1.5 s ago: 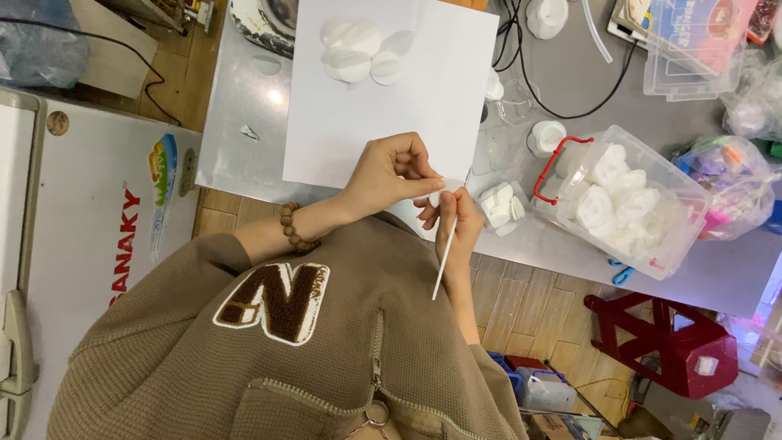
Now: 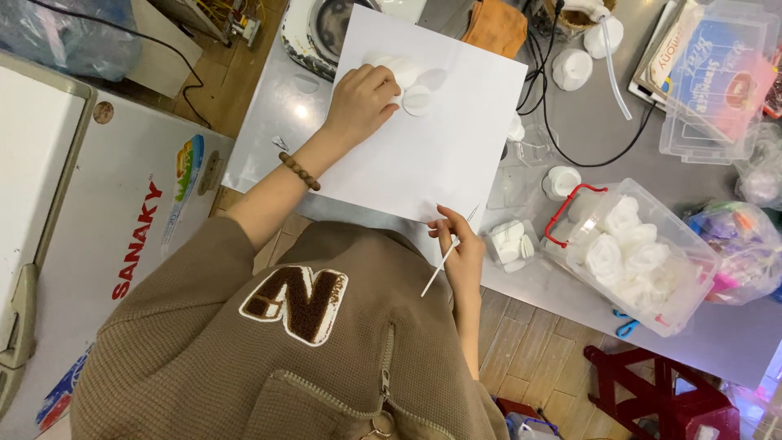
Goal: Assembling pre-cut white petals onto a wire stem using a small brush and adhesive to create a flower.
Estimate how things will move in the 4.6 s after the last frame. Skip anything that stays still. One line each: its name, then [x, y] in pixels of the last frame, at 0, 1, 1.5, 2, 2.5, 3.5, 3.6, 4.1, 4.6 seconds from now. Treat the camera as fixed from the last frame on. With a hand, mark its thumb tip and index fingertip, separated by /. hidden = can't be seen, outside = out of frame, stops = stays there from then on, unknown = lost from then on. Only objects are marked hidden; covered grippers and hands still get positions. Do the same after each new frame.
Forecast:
thin white brush: [448, 253] [458, 251] [526, 280] [510, 269] [504, 274] [457, 288] [458, 285] [506, 261] [508, 268]
white petal: [390, 89] [369, 101] stops
white petal: hidden hidden hidden hidden hidden [462, 236] [458, 236] [431, 222] [430, 222]
left hand: [394, 103]/[392, 95] [372, 184]/[371, 170] [398, 246]/[405, 236] [413, 259]/[421, 251] [414, 254]/[420, 246] [446, 260]/[456, 238] [440, 255]/[448, 235] [429, 242]/[426, 230] [428, 239]/[423, 227]
right hand: [440, 223]/[441, 207] [440, 222]/[443, 216] [537, 256]/[545, 265] [529, 256]/[534, 261] [515, 258]/[521, 264] [464, 242]/[476, 259] [460, 239]/[473, 256] [511, 249]/[519, 260] [511, 256]/[520, 267]

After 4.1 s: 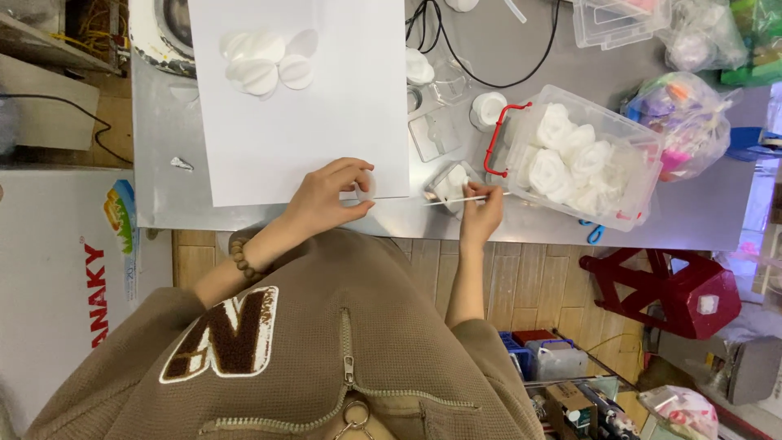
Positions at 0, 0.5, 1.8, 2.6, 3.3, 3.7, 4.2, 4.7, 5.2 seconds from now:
thin white brush: [462, 199] [470, 205] [467, 205] [469, 205] [469, 215] [438, 238] [440, 223] [433, 223] [429, 221]
white petal: [364, 186] [363, 186] [366, 188] [366, 188] [370, 187] [403, 181] [386, 209] [379, 200] [377, 201]
left hand: [369, 206]/[361, 195] [367, 203]/[359, 193] [369, 204]/[358, 196] [369, 206]/[358, 195] [374, 204]/[365, 188] [395, 202]/[391, 185] [377, 223]/[369, 213] [371, 219]/[356, 211] [371, 223]/[352, 217]
right hand: [463, 185]/[474, 194] [469, 193]/[480, 200] [470, 191]/[479, 196] [470, 191]/[479, 196] [471, 189]/[481, 202] [423, 191]/[442, 203] [411, 203]/[387, 189] [393, 210]/[381, 186] [391, 214]/[389, 192]

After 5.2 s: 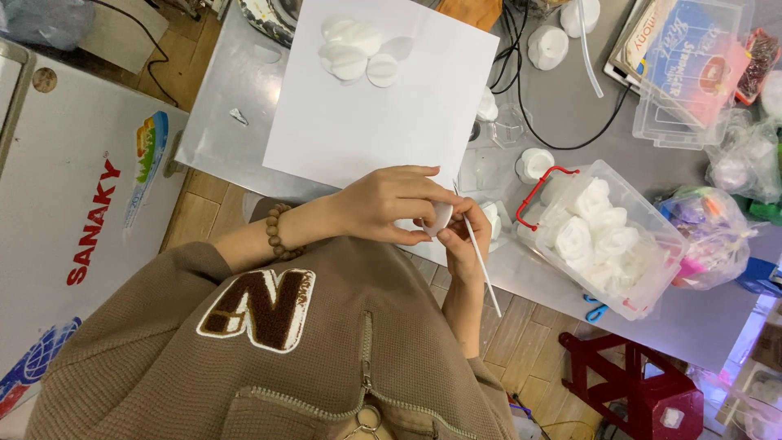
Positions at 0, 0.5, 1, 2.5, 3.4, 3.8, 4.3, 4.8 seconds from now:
left hand: [429, 235]/[415, 224] [430, 238]/[420, 220] [429, 242]/[421, 226] [423, 228]/[424, 217] [427, 225]/[422, 212] [429, 211]/[427, 195] [430, 205]/[428, 193] [427, 206]/[419, 190]
right hand: [446, 232]/[445, 210] [432, 240]/[449, 220] [447, 242]/[453, 222] [455, 231]/[439, 209] [450, 234]/[443, 217] [435, 219]/[448, 203] [436, 212]/[449, 202] [444, 206]/[444, 212]

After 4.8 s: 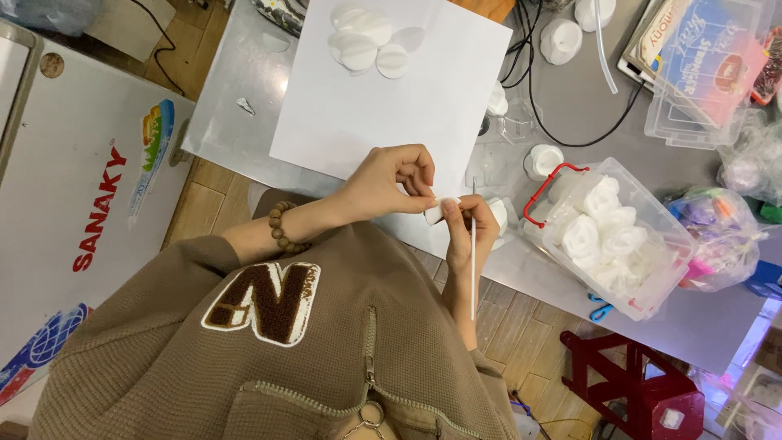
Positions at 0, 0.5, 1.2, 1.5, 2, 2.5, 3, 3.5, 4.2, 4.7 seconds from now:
thin white brush: [473, 251] [466, 244] [444, 250] [445, 246] [428, 234] [440, 242] [484, 257] [490, 237] [502, 255] [439, 235]
white petal: [440, 211] [439, 201] [434, 189] [423, 177] [353, 51] stops
white petal: hidden hidden hidden hidden hidden hidden hidden hidden [508, 226] [442, 192]
left hand: [432, 202]/[424, 186] [430, 196]/[415, 180] [423, 185]/[406, 173] [413, 173]/[395, 163] [350, 69]/[355, 63] [353, 78]/[348, 38] [367, 85]/[359, 30] [370, 127]/[376, 98] [399, 157]/[409, 136] [434, 185]/[451, 173]
right hand: [448, 202]/[448, 209] [460, 199]/[440, 204] [429, 196]/[419, 207] [419, 196]/[407, 199] [405, 195]/[401, 188] [414, 205]/[415, 196] [485, 215]/[477, 199] [487, 224]/[506, 208] [512, 230]/[524, 218] [436, 202]/[465, 181]

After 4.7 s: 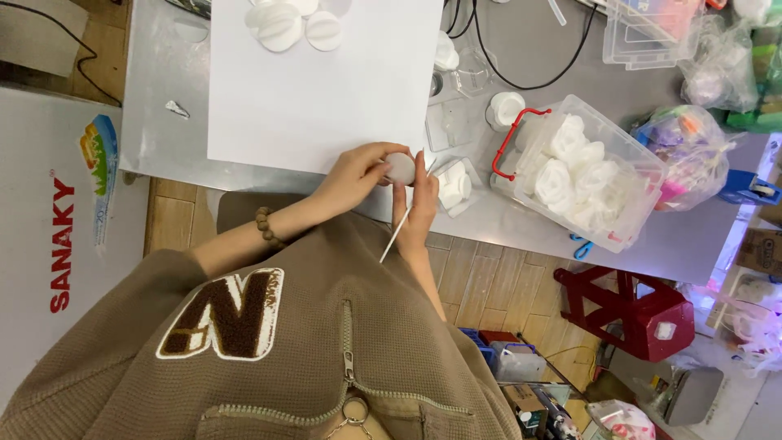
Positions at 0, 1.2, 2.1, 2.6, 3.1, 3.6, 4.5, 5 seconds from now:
thin white brush: [406, 214] [467, 213] [465, 219] [431, 230] [443, 237] [457, 232] [429, 219] [423, 223]
white petal: [400, 169] [356, 141] [386, 160] [397, 177] [413, 177] [390, 148] [403, 163] [401, 161]
white petal: hidden hidden [441, 175] [401, 179] [416, 179] [434, 175] [405, 165] [402, 163]
left hand: [390, 164]/[405, 148] [346, 138]/[354, 127] [377, 154]/[390, 141] [387, 171]/[402, 153] [397, 173]/[404, 157] [370, 147]/[372, 137] [389, 162]/[401, 134] [387, 159]/[402, 132]
right hand: [397, 180]/[421, 154] [465, 192]/[474, 189] [454, 181]/[462, 173] [417, 183]/[418, 171] [437, 191]/[435, 176] [455, 186]/[451, 185] [420, 175]/[430, 154] [415, 176]/[426, 152]

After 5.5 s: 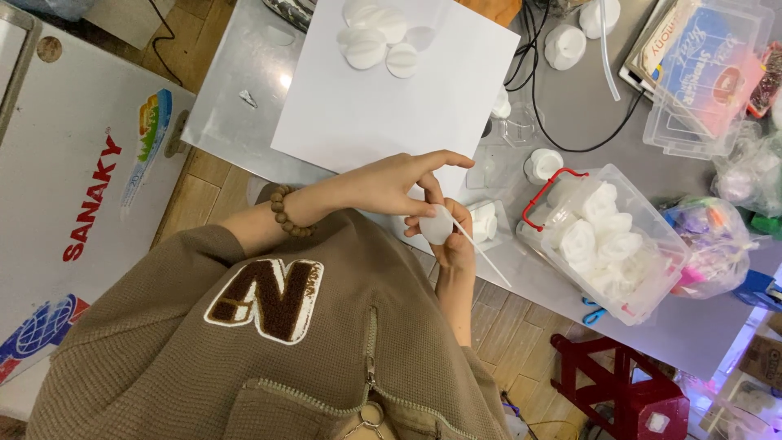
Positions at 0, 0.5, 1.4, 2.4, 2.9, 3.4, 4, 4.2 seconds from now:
white petal: [436, 224] [447, 217] [449, 221] [452, 198] [451, 197] [449, 203] [444, 202] [446, 195]
left hand: [433, 215]/[469, 163] [442, 235]/[442, 208] [441, 236]/[441, 214] [443, 210]/[440, 194] [444, 199]/[439, 190] [442, 202]/[435, 187] [440, 196]/[428, 179] [438, 185]/[423, 172]
right hand: [457, 238]/[429, 215] [467, 230]/[453, 204] [460, 236]/[454, 215] [454, 215]/[462, 203] [452, 205]/[462, 198] [452, 206]/[462, 204] [459, 201]/[456, 208] [452, 198]/[443, 199]

